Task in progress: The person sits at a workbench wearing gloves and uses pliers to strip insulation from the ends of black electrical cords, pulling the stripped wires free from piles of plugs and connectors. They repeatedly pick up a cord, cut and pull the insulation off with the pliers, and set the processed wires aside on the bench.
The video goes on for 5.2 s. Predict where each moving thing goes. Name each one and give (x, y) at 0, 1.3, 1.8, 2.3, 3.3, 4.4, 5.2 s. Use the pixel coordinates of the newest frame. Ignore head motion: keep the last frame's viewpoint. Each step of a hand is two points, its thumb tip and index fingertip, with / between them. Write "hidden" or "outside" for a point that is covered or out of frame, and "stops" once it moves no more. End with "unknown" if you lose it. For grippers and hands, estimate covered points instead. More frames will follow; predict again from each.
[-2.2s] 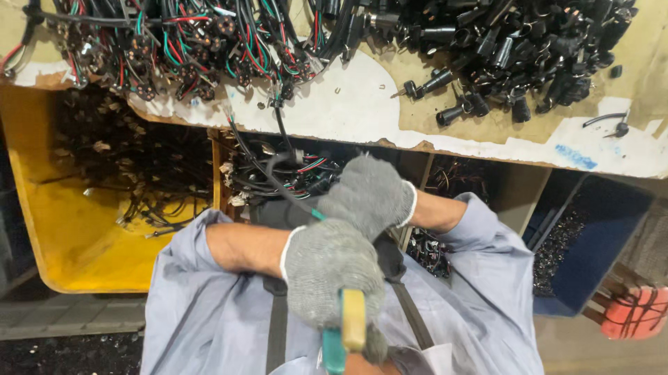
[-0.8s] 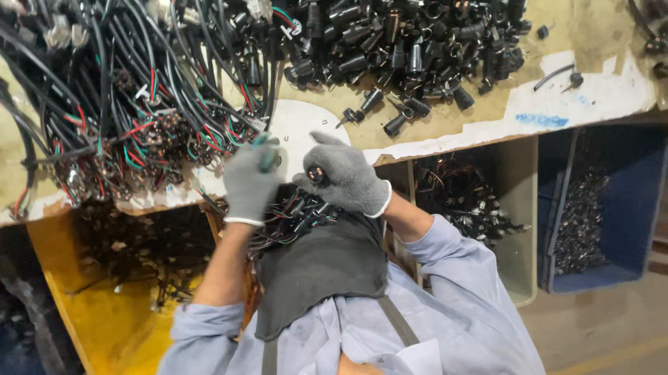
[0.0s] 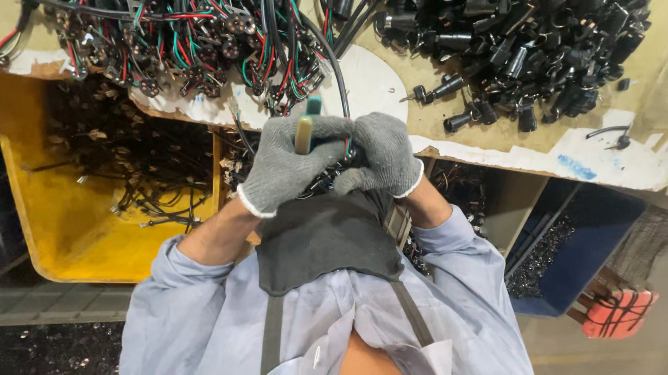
teal and yellow pliers: (308, 123) hidden hidden hidden (317, 106) (276, 148) (127, 131)
black cord with colored wires: hidden hidden hidden hidden hidden (376, 106) (201, 71)
black plastic socket: hidden hidden hidden (435, 48) hidden (357, 168) (404, 175)
left hand: (339, 152)/(344, 132) outside unknown
right hand: (337, 193)/(339, 132) (334, 190)/(330, 169) (345, 149)/(347, 135) (421, 50)/(441, 42) outside/(401, 24) (336, 189)/(350, 156) (410, 201)/(402, 180)

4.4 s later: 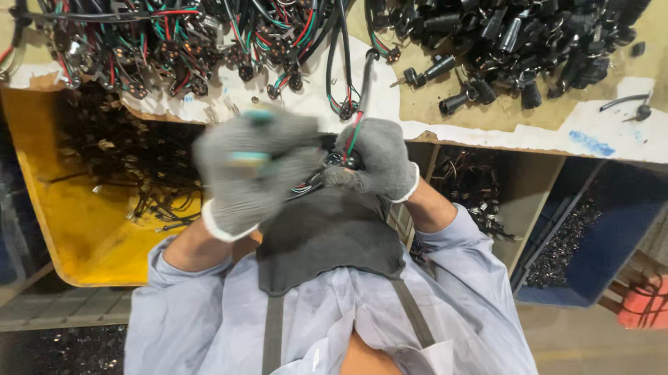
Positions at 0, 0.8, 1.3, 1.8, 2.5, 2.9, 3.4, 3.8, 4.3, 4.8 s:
teal and yellow pliers: (254, 141) (97, 131) (186, 110) (266, 125) (192, 194) (343, 155) (317, 51) (295, 106) (312, 101) (323, 109)
black cord with colored wires: (364, 94) (167, 67) (239, 75) (310, 80) (326, 122) (245, 140) hidden hidden hidden hidden
black cord with colored wires: (344, 57) (344, 57) (344, 57) (344, 57) (344, 57) (344, 57) (344, 57) (344, 57) (351, 62) (356, 66)
black plastic socket: (350, 159) (399, 163) (452, 108) (382, 140) hidden hidden hidden hidden hidden hidden
black plastic socket: hidden hidden hidden hidden hidden hidden hidden (482, 59) (343, 55) (414, 77)
left hand: (308, 148)/(305, 131) (205, 151)/(170, 139) (265, 140)/(226, 126) (319, 146)/(313, 140) (302, 209)/(301, 193) (366, 178)/(354, 167) (350, 56)/(340, 64) (319, 101)/(312, 94) (326, 120)/(314, 113) (320, 118)/(324, 111)
right hand: (329, 182)/(343, 147) (406, 189)/(398, 169) (471, 121)/(474, 99) (369, 162)/(381, 123) (337, 200)/(344, 184) (324, 218)/(311, 187) (429, 74)/(453, 73) (463, 74)/(473, 56) (332, 59)/(353, 51) (383, 77)/(406, 72)

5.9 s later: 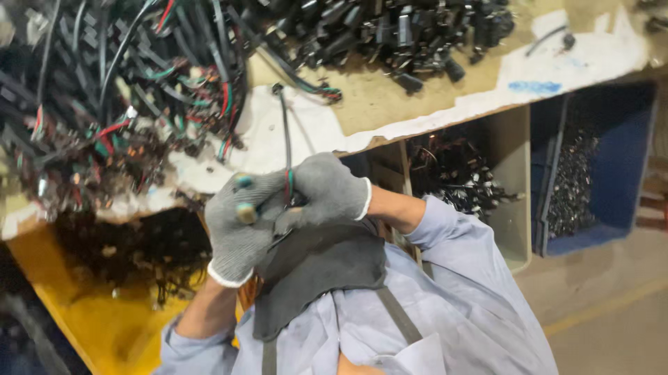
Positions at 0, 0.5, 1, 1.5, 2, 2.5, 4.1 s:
teal and yellow pliers: (245, 198) (332, 349) (247, 170) (256, 136) (215, 177) (112, 227) (234, 102)
black cord with colored wires: (286, 135) (244, 200) hidden hidden hidden hidden hidden
black cord with colored wires: hidden hidden (264, 100) (262, 86) (237, 119) (276, 111) hidden
black plastic socket: hidden hidden hidden (339, 57) (315, 174) (319, 183) hidden
left hand: (283, 197)/(279, 178) (330, 297)/(339, 271) (264, 169)/(260, 166) (270, 149)/(259, 136) (266, 184)/(259, 157) (226, 212)/(210, 186) (251, 101)/(233, 107)
right hand: (284, 231)/(282, 194) (306, 247)/(305, 229) (332, 102)/(327, 87) (343, 60)/(353, 44) (301, 183)/(305, 164) (297, 208)/(308, 181) unknown

